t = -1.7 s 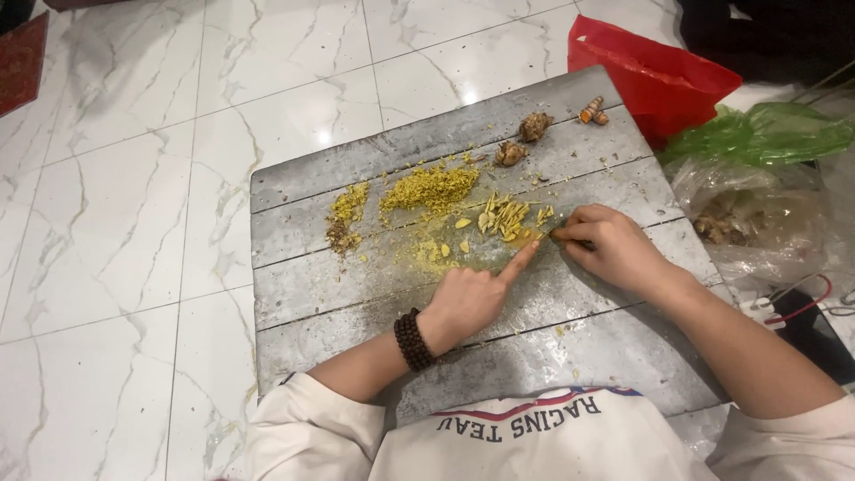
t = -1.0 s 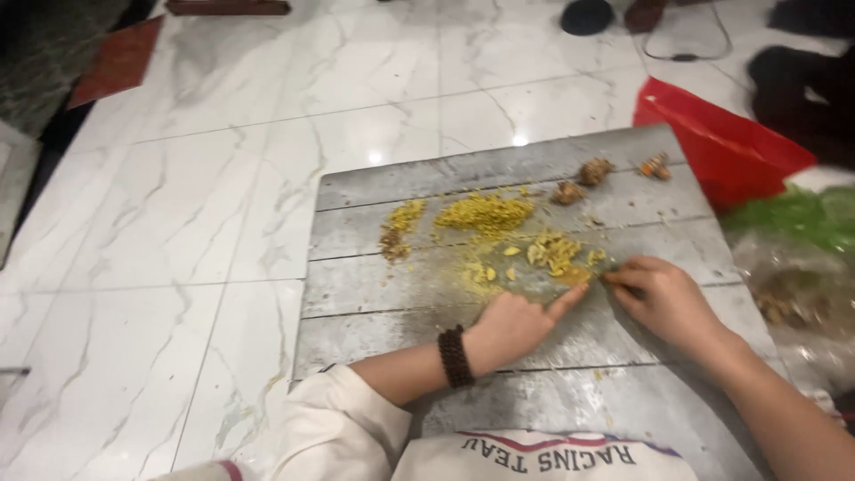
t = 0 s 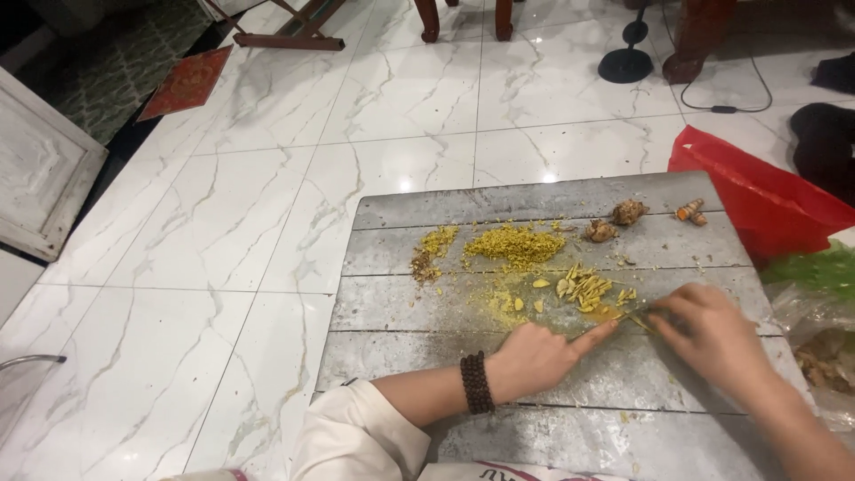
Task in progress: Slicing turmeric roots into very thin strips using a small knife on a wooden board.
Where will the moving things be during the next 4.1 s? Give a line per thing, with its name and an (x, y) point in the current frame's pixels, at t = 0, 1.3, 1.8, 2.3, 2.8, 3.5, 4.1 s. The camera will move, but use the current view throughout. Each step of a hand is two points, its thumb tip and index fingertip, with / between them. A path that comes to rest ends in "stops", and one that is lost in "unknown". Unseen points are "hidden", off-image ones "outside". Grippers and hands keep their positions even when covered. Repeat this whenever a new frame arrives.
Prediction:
left hand: (576, 352)/(609, 317) (576, 349)/(609, 315) (564, 359)/(612, 329) (566, 348)/(608, 323) (563, 347)/(611, 325) (561, 357)/(608, 329) (557, 360)/(607, 333)
right hand: (653, 324)/(654, 309) (648, 331)/(649, 325) stops

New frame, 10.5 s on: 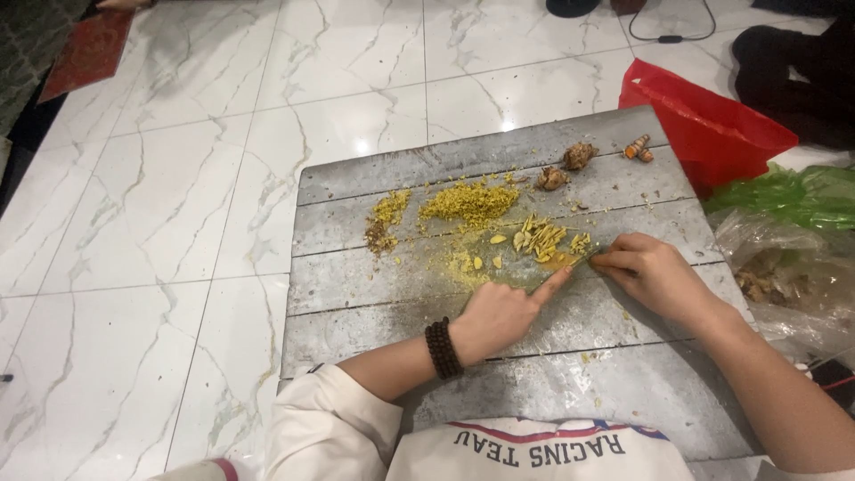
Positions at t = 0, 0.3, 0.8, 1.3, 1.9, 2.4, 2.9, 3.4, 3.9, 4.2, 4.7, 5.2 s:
thin turmeric strip: (588, 261) (588, 262) (588, 263) (588, 263) (590, 263) (591, 263) (594, 262) (595, 262) (595, 261) (601, 256) (604, 247) (603, 247)
right hand: (607, 274)/(594, 263) (607, 274)/(596, 264) (607, 276)/(595, 265) (600, 270)/(599, 264) (603, 271)/(614, 240) (603, 273)/(612, 233) (603, 272)/(613, 236) (603, 270)/(611, 240) (605, 267)/(603, 244) (612, 266)/(608, 251) (617, 258)/(613, 251) (614, 259)/(611, 253)

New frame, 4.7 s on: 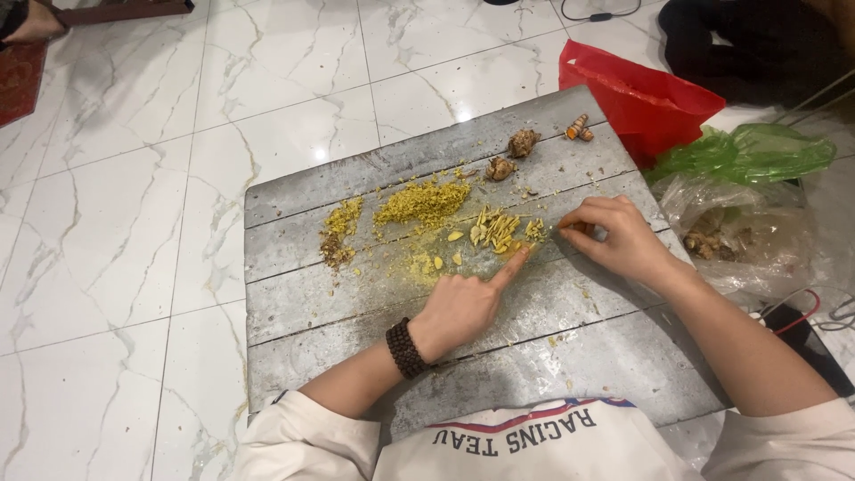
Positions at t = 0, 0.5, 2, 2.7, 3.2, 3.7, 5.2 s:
small knife: (534, 243) (534, 246) (528, 249) (520, 249) (519, 255) (525, 249) (537, 252)
thin turmeric strip: (553, 228) (552, 229) (533, 247) (530, 250) (530, 251) (530, 255) (544, 251)
right hand: (567, 237)/(561, 230) (564, 239)/(560, 233) (542, 263)/(532, 249) (539, 264)/(531, 245) (539, 261)/(528, 237) (538, 262)/(536, 256) (563, 272)/(556, 263)

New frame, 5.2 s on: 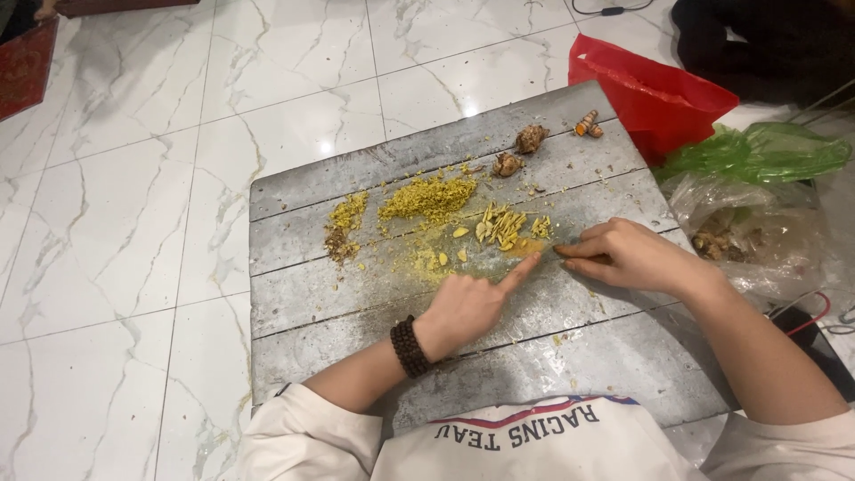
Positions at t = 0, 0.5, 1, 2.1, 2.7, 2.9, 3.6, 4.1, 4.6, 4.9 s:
small knife: (545, 249) (551, 250) (542, 245) (540, 249) (532, 238) stops
right hand: (572, 269)/(564, 259) (574, 268)/(566, 261) (568, 268)/(563, 258) (546, 218)/(546, 217) (565, 225)/(559, 216) (567, 234)/(559, 228) (574, 236)/(571, 234) (563, 241)/(565, 235) (566, 245)/(563, 239) (573, 254)/(565, 245)

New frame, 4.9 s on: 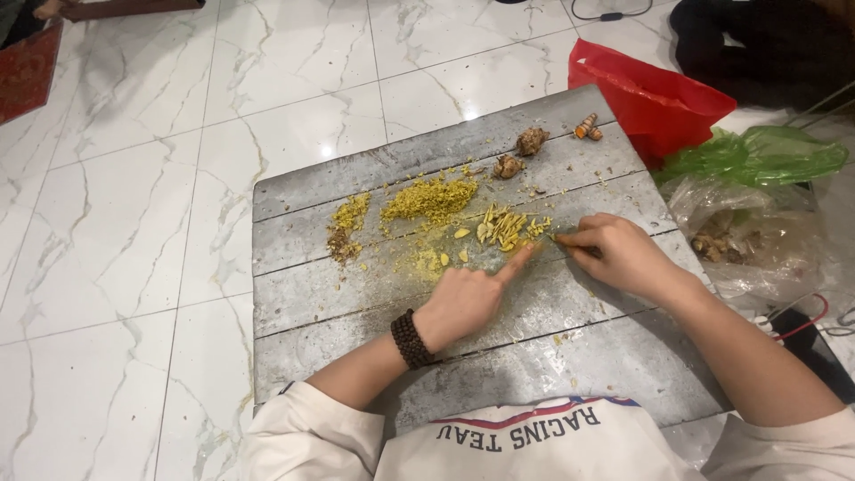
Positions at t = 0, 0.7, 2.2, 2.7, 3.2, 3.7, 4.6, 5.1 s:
right hand: (575, 256)/(567, 247) (578, 261)/(567, 250) (577, 269)/(569, 247) (577, 272)/(570, 249) (570, 279)/(566, 243) stops

